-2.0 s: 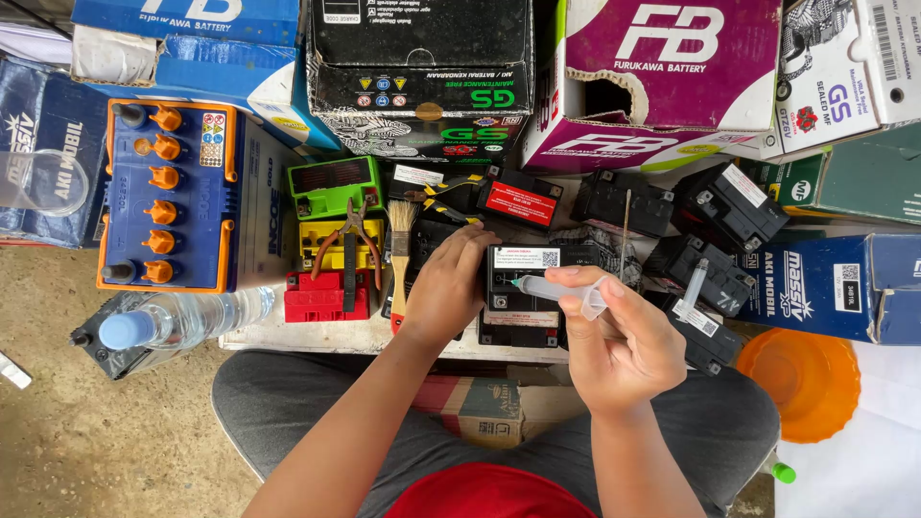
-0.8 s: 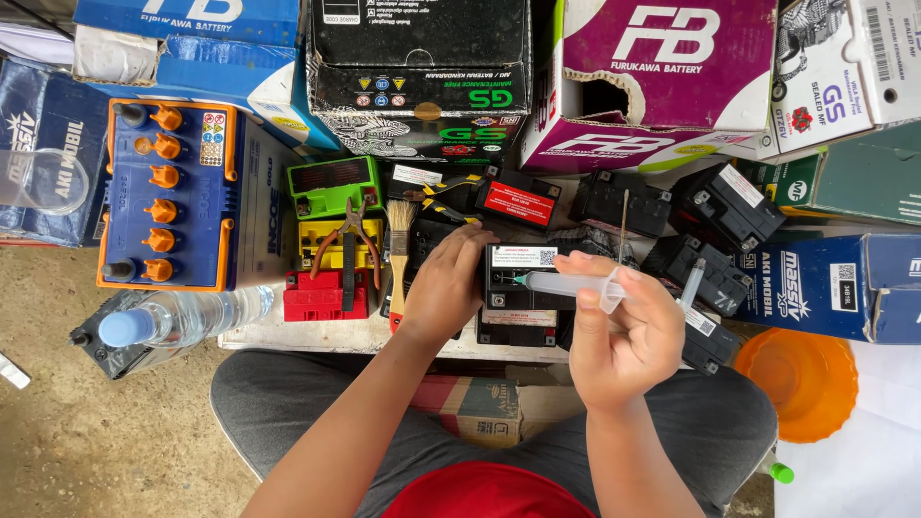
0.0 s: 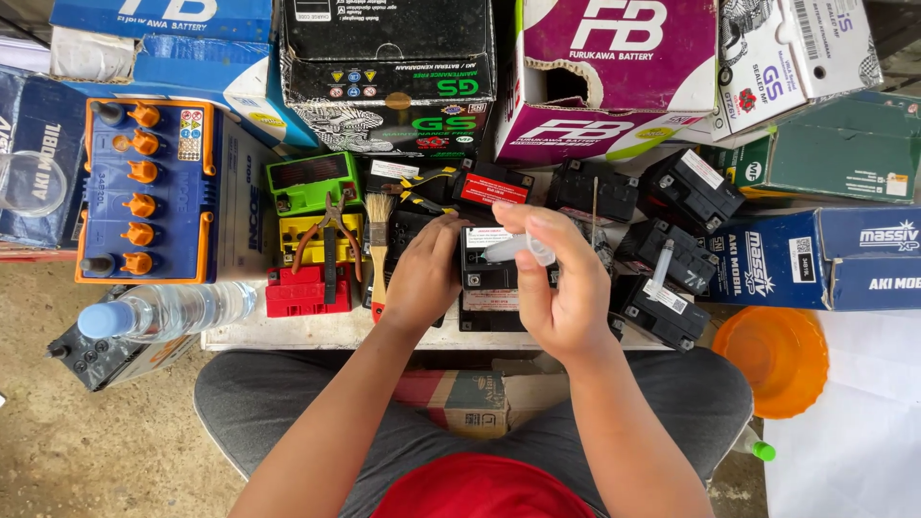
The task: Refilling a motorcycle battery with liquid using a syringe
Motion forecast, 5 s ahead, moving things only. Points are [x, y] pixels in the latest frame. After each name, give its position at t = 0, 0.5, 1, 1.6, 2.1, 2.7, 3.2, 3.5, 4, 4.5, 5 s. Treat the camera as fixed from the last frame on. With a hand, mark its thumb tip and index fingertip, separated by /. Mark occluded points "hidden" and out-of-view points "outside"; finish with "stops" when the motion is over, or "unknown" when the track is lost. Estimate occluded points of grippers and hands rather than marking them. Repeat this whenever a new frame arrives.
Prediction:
clear plastic syringe with green needle hub: [515, 248] [524, 234] [669, 296] [836, 400] [850, 437] [830, 428] [789, 394] [788, 391] [786, 385] [767, 379] [770, 374]
left hand: [453, 254]/[468, 224] [453, 254]/[468, 224] [431, 247]/[445, 198] [758, 428]/[801, 424] [798, 453]/[817, 447] [773, 433]/[792, 436] [747, 407]/[756, 400] [760, 413]/[761, 401] [760, 409]/[752, 397] [763, 405]/[750, 397] [768, 400]/[753, 395]
right hand: [519, 252]/[521, 219] [536, 234]/[539, 193] [690, 331]/[727, 300] [784, 416]/[847, 420] [795, 437]/[851, 430] [794, 436]/[832, 423] [766, 404]/[785, 392] [758, 398]/[773, 387] [753, 395]/[767, 383] [731, 388]/[740, 384] [736, 384]/[742, 381]

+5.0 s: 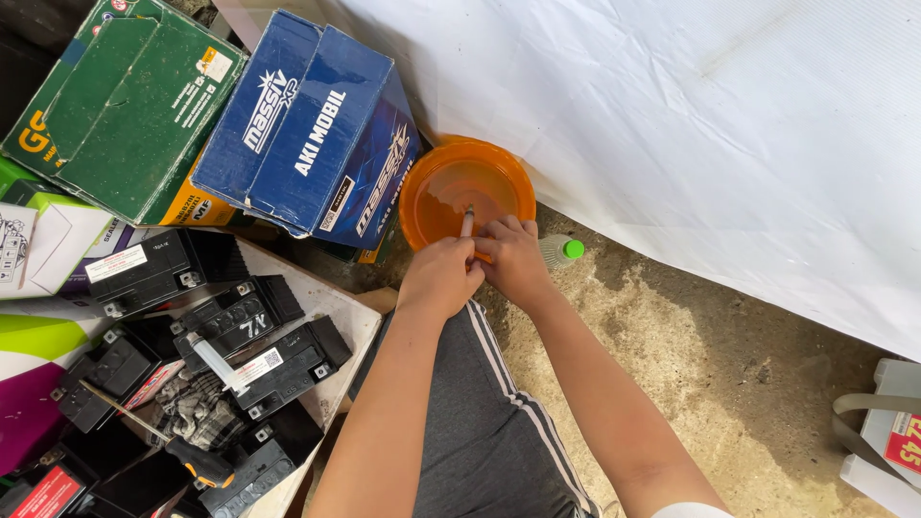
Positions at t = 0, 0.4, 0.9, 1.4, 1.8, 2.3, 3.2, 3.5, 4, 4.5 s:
left hand: [475, 262]/[468, 270] [469, 262]/[463, 273] [472, 263]/[467, 261] [474, 263]/[469, 268] [474, 265]/[468, 267] [473, 261]/[465, 262] [466, 266]/[456, 274] [462, 271]/[457, 286] [461, 278]/[455, 292] [463, 284]/[451, 295]
right hand: [474, 257]/[471, 252] [471, 253]/[472, 250] [474, 253]/[464, 242] [474, 259]/[460, 239] [469, 259]/[454, 238] [468, 253]/[455, 237] [464, 252]/[453, 235] [459, 249]/[454, 232] stops

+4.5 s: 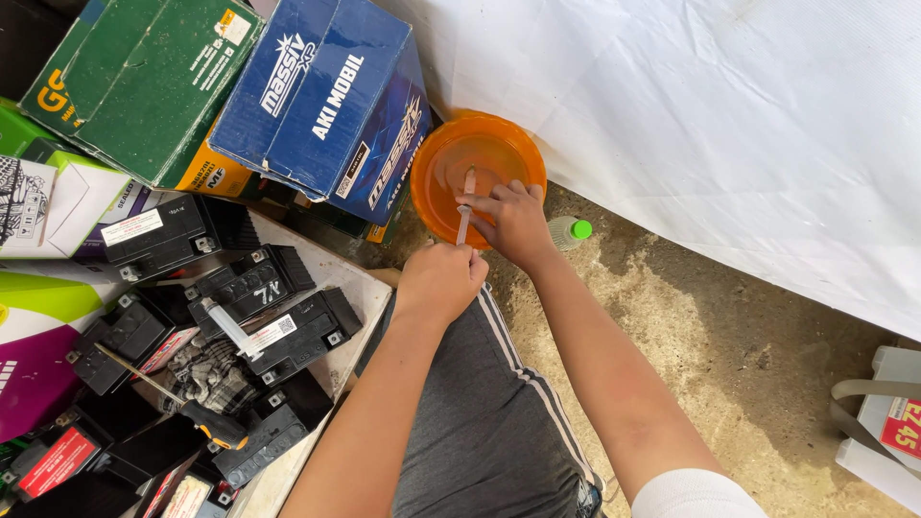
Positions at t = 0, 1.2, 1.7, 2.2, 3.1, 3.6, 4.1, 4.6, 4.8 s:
clear plastic syringe with green needle hub: [466, 204] [465, 206] [464, 208] [463, 210] [446, 226] [297, 453] outside outside outside
left hand: [474, 257]/[462, 269] [474, 263]/[462, 269] [474, 266]/[462, 271] [476, 265]/[464, 268] [443, 304]/[435, 250] [284, 443]/[238, 425] outside outside outside
right hand: [471, 221]/[464, 203] [468, 223]/[459, 205] [468, 223]/[461, 207] [469, 225]/[460, 208] [453, 241]/[440, 220] [277, 455]/[263, 423] outside outside outside

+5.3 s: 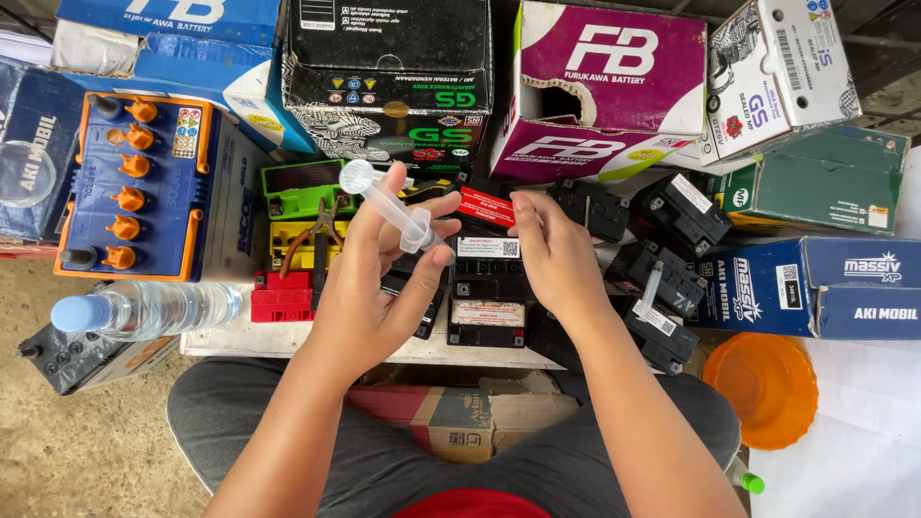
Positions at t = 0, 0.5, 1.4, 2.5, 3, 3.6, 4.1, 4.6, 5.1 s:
clear plastic syringe with green needle hub: [406, 222] [411, 235] [421, 237] [423, 236] [415, 234] [425, 237] stops
left hand: [439, 257]/[404, 172] [437, 267]/[351, 167] [445, 267]/[339, 164] [437, 261]/[389, 178] [429, 265]/[365, 186] [438, 263]/[398, 192] [446, 270]/[388, 201] [447, 270]/[393, 211] [444, 267]/[384, 209]
right hand: [521, 200]/[509, 201] [512, 184]/[507, 193] [502, 186]/[504, 200] stops

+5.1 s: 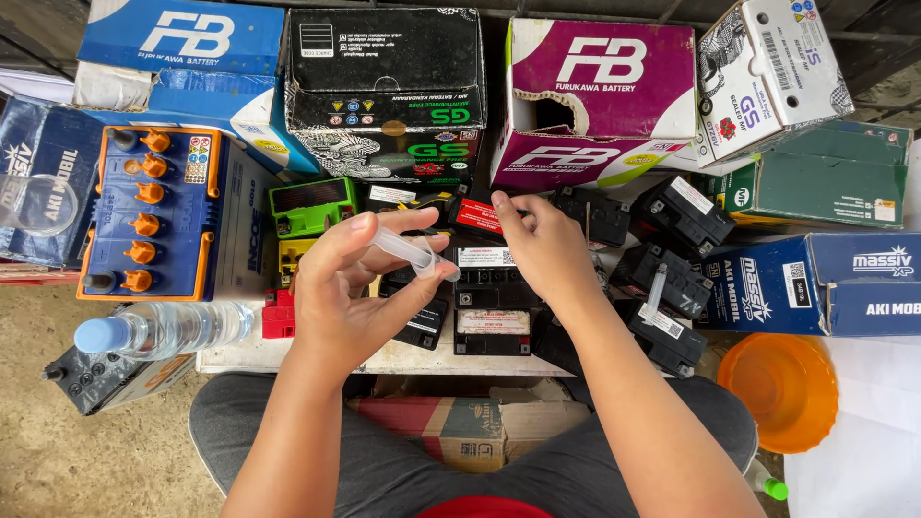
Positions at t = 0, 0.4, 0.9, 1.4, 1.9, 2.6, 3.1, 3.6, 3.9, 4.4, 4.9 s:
left hand: [440, 277]/[376, 224] [442, 270]/[378, 211] [441, 273]/[398, 210] [442, 275]/[389, 225] [437, 269]/[377, 219] [438, 268]/[383, 219] [438, 272]/[390, 227] [437, 267]/[377, 207] [437, 277]/[378, 206] [440, 286]/[400, 206] [445, 278]/[402, 214]

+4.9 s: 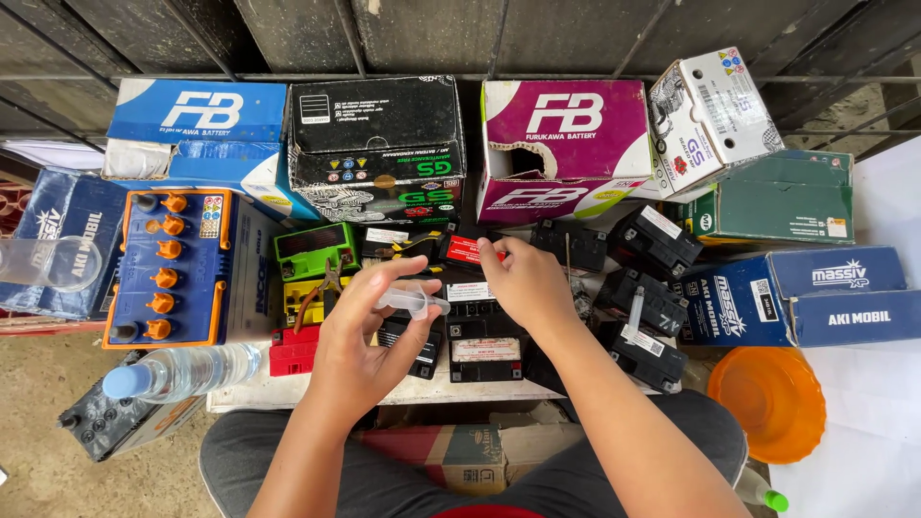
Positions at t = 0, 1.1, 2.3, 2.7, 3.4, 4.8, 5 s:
clear plastic syringe with green needle hub: [412, 302] [415, 300] [426, 308] [425, 309] [436, 319] [441, 285] [429, 281]
left hand: [432, 314]/[390, 265] [433, 308]/[391, 265] [442, 317]/[415, 280] [443, 316]/[411, 278] [451, 322]/[441, 285] [449, 304]/[429, 258] [440, 305]/[408, 256]
right hand: [481, 240]/[492, 255] [482, 241]/[491, 251] [483, 240]/[492, 250] [482, 241]/[492, 250] [484, 239]/[493, 250] [480, 252]/[472, 244] [483, 253]/[474, 244]

